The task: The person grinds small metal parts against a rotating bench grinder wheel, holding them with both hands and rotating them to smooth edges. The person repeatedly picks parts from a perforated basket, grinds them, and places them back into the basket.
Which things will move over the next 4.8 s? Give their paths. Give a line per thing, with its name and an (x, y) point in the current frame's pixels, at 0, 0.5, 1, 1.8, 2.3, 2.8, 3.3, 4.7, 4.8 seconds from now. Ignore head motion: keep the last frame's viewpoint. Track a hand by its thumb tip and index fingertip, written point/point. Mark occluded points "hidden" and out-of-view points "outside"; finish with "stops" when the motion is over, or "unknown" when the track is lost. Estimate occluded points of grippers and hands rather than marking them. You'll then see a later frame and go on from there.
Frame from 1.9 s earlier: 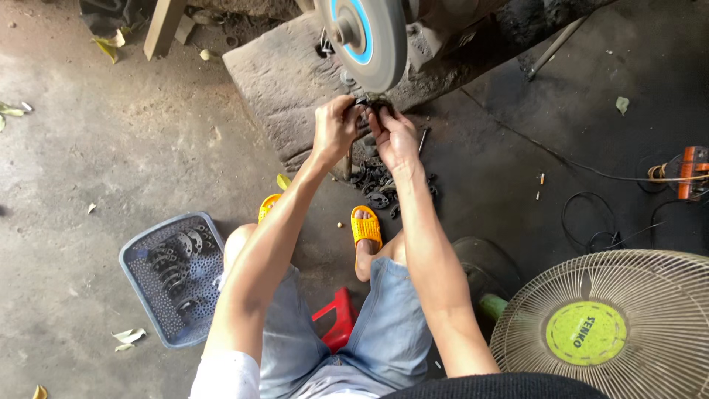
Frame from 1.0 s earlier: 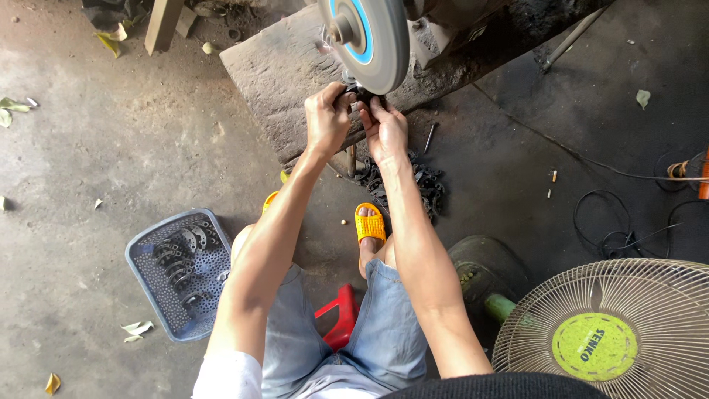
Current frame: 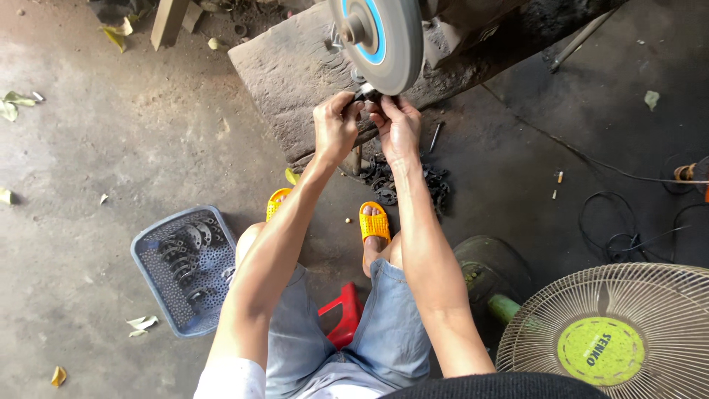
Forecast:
curved metal brake shoe: (369, 94) (365, 89) (365, 88) (370, 91) (364, 92) (371, 93) (352, 98) (359, 87) (355, 86)
left hand: (361, 103)/(362, 106) (354, 98)/(354, 105) (357, 98)/(357, 101) (359, 102)/(361, 106) (352, 105)/(355, 109) (362, 96)/(364, 97) (336, 112)/(335, 109) (348, 104)/(346, 114) (342, 104)/(341, 114)
right hand: (383, 94)/(381, 92) (378, 93)/(377, 91) (378, 92)/(378, 90) (382, 92)/(380, 93) (376, 94)/(371, 95) (386, 93)/(384, 94) (359, 102)/(358, 100) (371, 90)/(368, 91) (364, 89)/(361, 90)

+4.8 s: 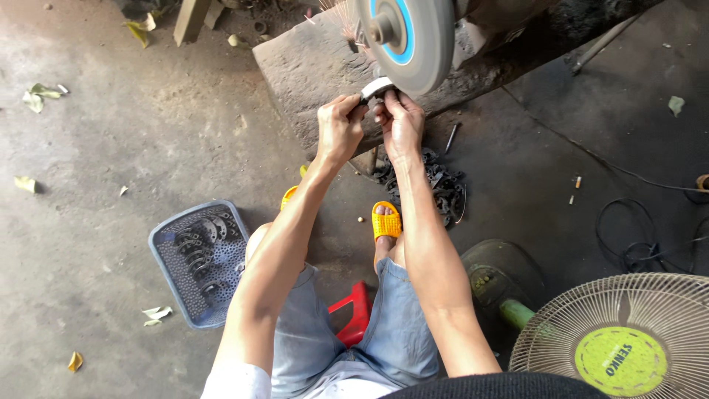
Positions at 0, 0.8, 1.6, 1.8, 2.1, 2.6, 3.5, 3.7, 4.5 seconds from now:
curved metal brake shoe: (378, 88) (382, 91) (381, 93) (380, 90) (377, 90) (380, 92) (365, 97) (386, 95) (378, 87)
left hand: (364, 105)/(363, 114) (368, 110)/(372, 112) (368, 115)/(371, 117) (367, 113)/(368, 119) (365, 112)/(364, 119) (366, 111)/(365, 119) (348, 112)/(347, 109) (371, 114)/(371, 112) (364, 103)/(362, 111)
right hand: (386, 90)/(383, 91) (391, 92)/(389, 94) (391, 95)/(390, 95) (390, 92)/(387, 94) (386, 92)/(383, 94) (391, 95)/(389, 95) (373, 102)/(372, 97) (396, 99)/(395, 95) (389, 92)/(385, 91)

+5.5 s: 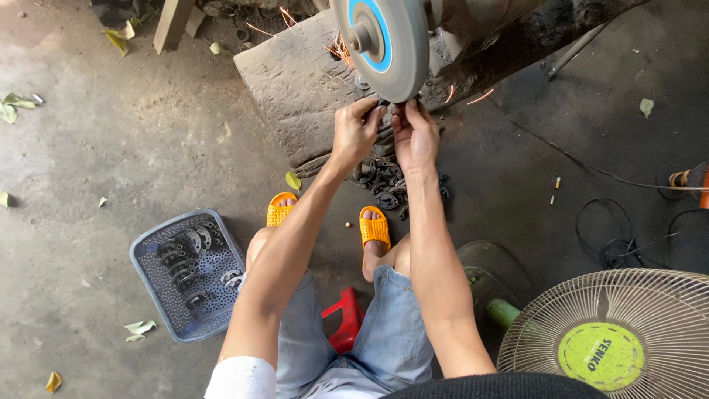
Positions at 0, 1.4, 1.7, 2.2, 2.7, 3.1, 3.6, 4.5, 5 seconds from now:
curved metal brake shoe: (393, 104) (366, 104) (387, 105) (379, 102) (380, 103) (361, 105) (377, 106) (364, 100) (368, 96)
left hand: (380, 108)/(384, 114) (349, 121)/(350, 125) (376, 111)/(376, 112) (371, 116)/(372, 118) (371, 109)/(374, 110) (346, 121)/(346, 116) (370, 123)/(375, 120) (345, 114)/(348, 116) (355, 106)/(353, 116)
right hand: (410, 100)/(410, 101) (374, 107)/(371, 106) (400, 105)/(398, 105) (392, 98)/(390, 98) (395, 94)/(392, 93) (368, 108)/(365, 105) (391, 98)/(386, 97) (371, 105)/(367, 102) (381, 100)/(376, 96)

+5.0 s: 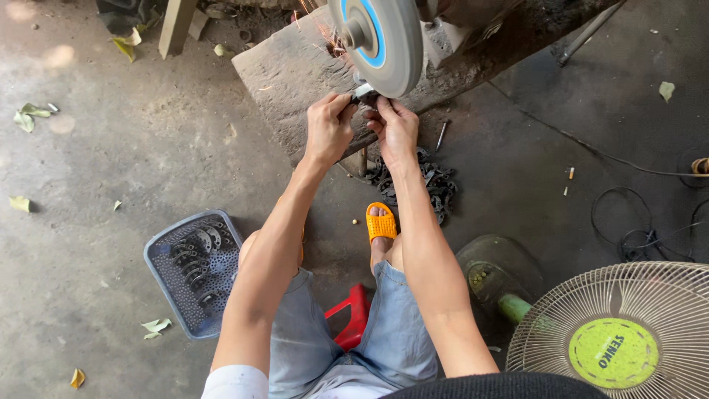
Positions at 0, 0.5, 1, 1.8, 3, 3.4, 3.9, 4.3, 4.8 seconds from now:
curved metal brake shoe: (366, 93) (365, 95) (345, 102) (353, 93) (347, 92) (359, 105) (400, 107) (378, 104) (361, 107)
left hand: (353, 104)/(351, 114) (354, 104)/(353, 113) (327, 116)/(329, 110) (338, 112)/(341, 115) (329, 109)/(331, 115) (341, 120)/(343, 116) (381, 105)/(385, 108) (361, 114)/(368, 112) (351, 130)/(357, 128)
right hand: (380, 97)/(374, 93) (382, 96)/(377, 94) (354, 106)/(352, 102) (361, 95)/(357, 93) (356, 96)/(352, 93) (369, 111)/(366, 104) (412, 109)/(404, 111) (394, 104)/(387, 105) (373, 105)/(367, 107)

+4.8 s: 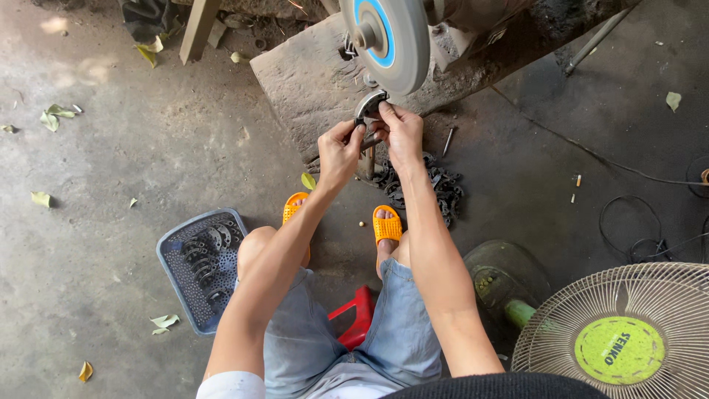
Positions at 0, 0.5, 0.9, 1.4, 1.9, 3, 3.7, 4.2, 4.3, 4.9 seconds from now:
curved metal brake shoe: (370, 103) (399, 102) (383, 102) (363, 120) (257, 237) (193, 272) hidden hidden hidden hidden
curved metal brake shoe: hidden hidden hidden hidden hidden hidden hidden (480, 251) (469, 259) (448, 232)
small dark metal piece: hidden hidden hidden hidden hidden (321, 220) (335, 215) (406, 201) (423, 196) (425, 187)
left hand: (360, 125)/(365, 122) (379, 106)/(383, 102) (366, 115)/(368, 109) (349, 141)/(346, 137) (271, 261)/(263, 252) (206, 266)/(206, 273) (188, 256)/(191, 263) (415, 209)/(410, 203) (431, 204)/(426, 199) (425, 193)/(428, 188)
right hand: (381, 102)/(375, 105) (408, 102)/(405, 103) (392, 99)/(387, 99) (369, 115)/(364, 116) (257, 220)/(266, 235) (320, 225)/(322, 220) (337, 221)/(331, 213) (470, 249)/(474, 248) (462, 254)/(464, 257) (442, 232)/(441, 239)

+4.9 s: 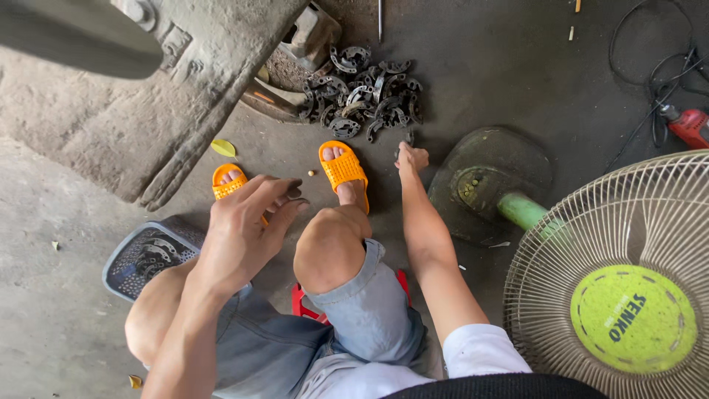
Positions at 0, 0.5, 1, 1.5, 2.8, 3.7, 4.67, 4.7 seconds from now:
curved metal brake shoe: (409, 141) (379, 115) (200, 106) (179, 63) (163, 77) (168, 66) (160, 78) (159, 74)
left hand: (296, 201)/(296, 194) (287, 207)/(277, 194) (197, 130)/(194, 123) (138, 89)/(147, 92) (115, 96)/(122, 101) (132, 77)/(134, 79) (116, 94)/(116, 96) (115, 94)/(116, 96)
right hand: (402, 144)/(404, 152) (379, 126)/(390, 96) (220, 105)/(218, 89) (215, 47)/(209, 43) (208, 55)/(205, 50) (205, 38)/(204, 44) (196, 53)/(195, 48) (199, 53)/(197, 48)

